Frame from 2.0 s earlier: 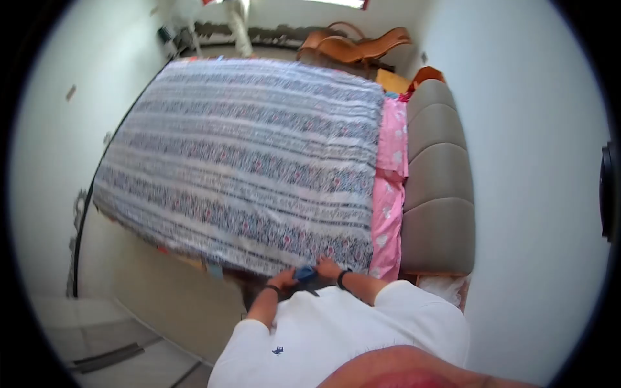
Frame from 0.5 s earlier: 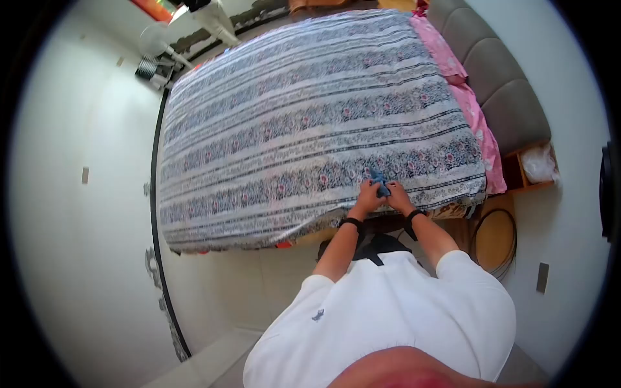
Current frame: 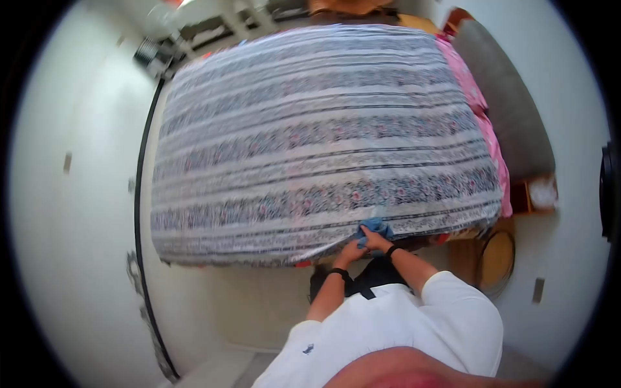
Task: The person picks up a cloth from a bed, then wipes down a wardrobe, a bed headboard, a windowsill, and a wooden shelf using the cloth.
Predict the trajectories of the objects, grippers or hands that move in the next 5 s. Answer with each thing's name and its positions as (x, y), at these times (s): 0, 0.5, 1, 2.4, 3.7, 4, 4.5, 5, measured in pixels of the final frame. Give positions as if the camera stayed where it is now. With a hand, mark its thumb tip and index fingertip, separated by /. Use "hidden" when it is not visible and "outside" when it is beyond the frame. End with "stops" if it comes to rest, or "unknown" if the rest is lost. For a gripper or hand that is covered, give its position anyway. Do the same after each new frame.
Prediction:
blue cloth: (375, 229) (244, 251) (302, 241) (284, 216) (204, 246) (220, 251) (229, 245) (194, 234)
left hand: (366, 245)/(362, 240) (236, 261)/(240, 263) (316, 241)/(313, 239) (279, 222)/(266, 209) (201, 260)/(200, 247) (221, 257)/(217, 246) (215, 248)/(217, 241) (174, 226)/(178, 218)
right hand: (361, 240)/(360, 221) (250, 251)/(250, 247) (327, 239)/(329, 233) (293, 216)/(293, 208) (199, 256)/(205, 240) (226, 255)/(223, 243) (275, 269)/(272, 252) (241, 252)/(243, 242)

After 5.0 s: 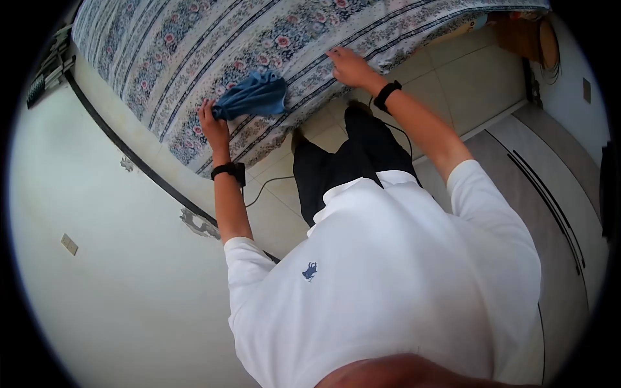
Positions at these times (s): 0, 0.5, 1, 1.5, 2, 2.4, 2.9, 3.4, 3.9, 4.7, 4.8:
blue cloth: (253, 96) (238, 136) (247, 169) (320, 298) (334, 363) (341, 340) (328, 288) (344, 316) (346, 351) (350, 343) (348, 341)
left hand: (216, 115)/(214, 98) (226, 167)/(230, 152) (251, 162)/(256, 157) (312, 314)/(318, 320) (339, 369)/(342, 373) (345, 346)/(344, 352) (339, 294)/(340, 290) (350, 327)/(353, 329) (341, 349)/(349, 357) (340, 347)/(353, 353) (340, 343)/(354, 348)
right hand: (339, 68)/(330, 54) (305, 136)/(302, 118) (305, 184)/(311, 171) (325, 283)/(333, 280) (330, 360)/(332, 362) (340, 336)/(342, 334) (316, 289)/(315, 285) (340, 312)/(336, 308) (341, 353)/(351, 349) (337, 334)/(344, 335) (338, 337)/(345, 336)

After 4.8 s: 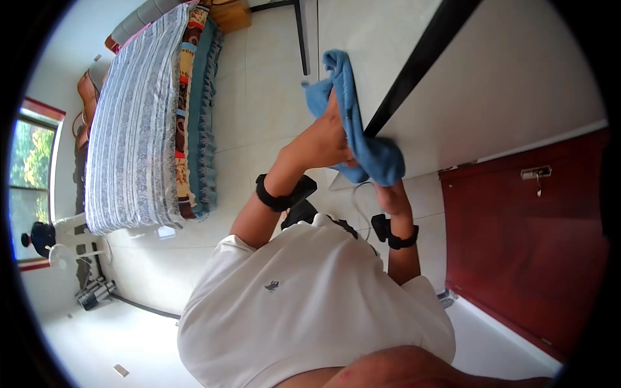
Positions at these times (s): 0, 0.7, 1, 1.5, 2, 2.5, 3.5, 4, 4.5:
blue cloth: (353, 126) (354, 164) (441, 161) (361, 158) (348, 98) (366, 148) (358, 151) (447, 120) (539, 136)
left hand: (360, 155)/(369, 101) (356, 159)/(355, 121) (450, 121)/outside (372, 137)/(352, 95) (385, 151)/(360, 58) (358, 167)/(346, 127) (338, 154)/(335, 142) (386, 110)/(445, 68) (508, 140)/(530, 148)
right hand: (371, 173)/(369, 150) (354, 187)/(359, 169) (400, 208)/(463, 173) (365, 180)/(384, 155) (455, 65)/(510, 51) (400, 122)/(382, 135) (385, 148)/(400, 136) (455, 122)/(474, 104) (538, 128)/(557, 124)

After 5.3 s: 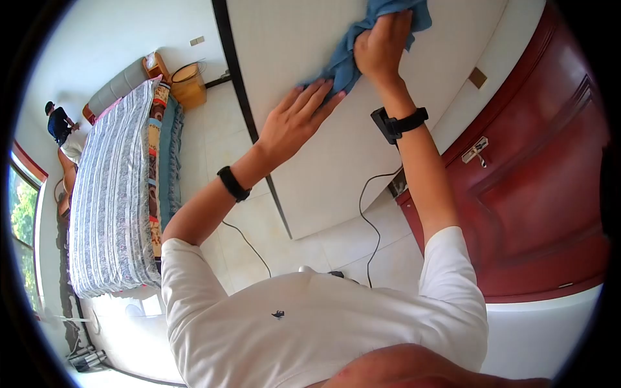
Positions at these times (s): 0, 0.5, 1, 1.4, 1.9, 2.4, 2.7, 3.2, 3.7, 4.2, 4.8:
blue cloth: (355, 47) (280, 102) (282, 150) (368, 147) (381, 162) (325, 180) (322, 179) (341, 158) (395, 150) (396, 134) (349, 169)
left hand: (314, 108)/(342, 89) (284, 179)/(281, 165) (283, 181)/(280, 181) (350, 155)/(342, 150) (359, 165)/(358, 170) (293, 166)/(284, 167) (281, 175)/(273, 175) (287, 157)/(287, 162) (357, 159)/(354, 162) (370, 122)/(367, 126) (290, 165)/(293, 170)
right hand: (377, 28)/outside (270, 102)/(262, 91) (280, 163)/(276, 156) (395, 133)/(408, 127) (399, 153)/(403, 151) (361, 171)/(352, 172) (357, 172)/(349, 162) (368, 159)/(370, 149) (418, 132)/(426, 129) (420, 111)/(445, 109) (367, 152)/(394, 130)

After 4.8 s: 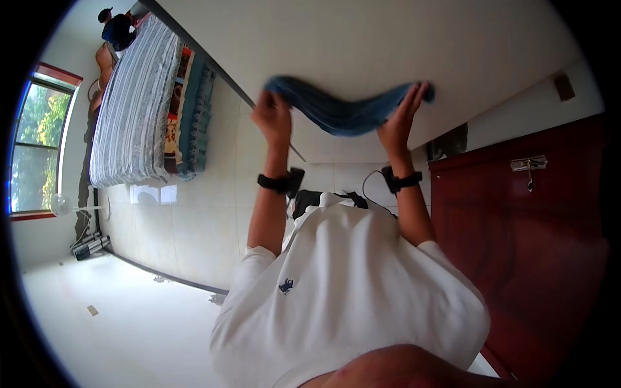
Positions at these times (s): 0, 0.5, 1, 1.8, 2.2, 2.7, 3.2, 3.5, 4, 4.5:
blue cloth: (345, 113) (319, 112) (385, 56) (366, 112) (296, 68) (270, 53) (296, 88) (297, 99) (244, 88) (246, 59)
left hand: (276, 90)/(278, 96) (229, 90)/(237, 99) (381, 97)/(377, 101) (364, 129)/(376, 117) (268, 75)/(250, 54) (219, 46)/(165, 40) (259, 92)/(237, 71) (263, 128)/(262, 114) (243, 102)/(239, 71) (226, 28)/outside
right hand: (380, 100)/(425, 84) (374, 93)/(370, 71) (390, 74)/(394, 35) (393, 105)/(367, 112) (362, 47)/(317, 51) (352, 47)/(314, 41) (329, 64)/(344, 71) (327, 68)/(336, 70) (221, 69)/(232, 56) (306, 77)/(330, 65)

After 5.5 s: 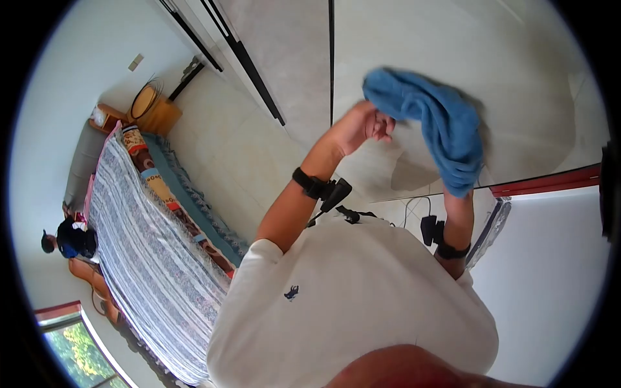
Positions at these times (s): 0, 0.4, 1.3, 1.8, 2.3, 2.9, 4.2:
blue cloth: (439, 116) (322, 89) (354, 67) (321, 104) (258, 58) (242, 35) (219, 22)
left hand: (380, 96)/(391, 111) (311, 76)/(315, 77) (349, 69)/(346, 78) (315, 117)/(315, 115) (265, 50)/(270, 43) (242, 15)/(231, 17) (212, 7)/(210, 5)
right hand: (443, 159)/(446, 142) (321, 119)/(328, 79) (344, 81)/(371, 50) (323, 94)/(326, 86) (254, 45)/(252, 24) (236, 40)/(251, 23) (220, 27)/(223, 4)

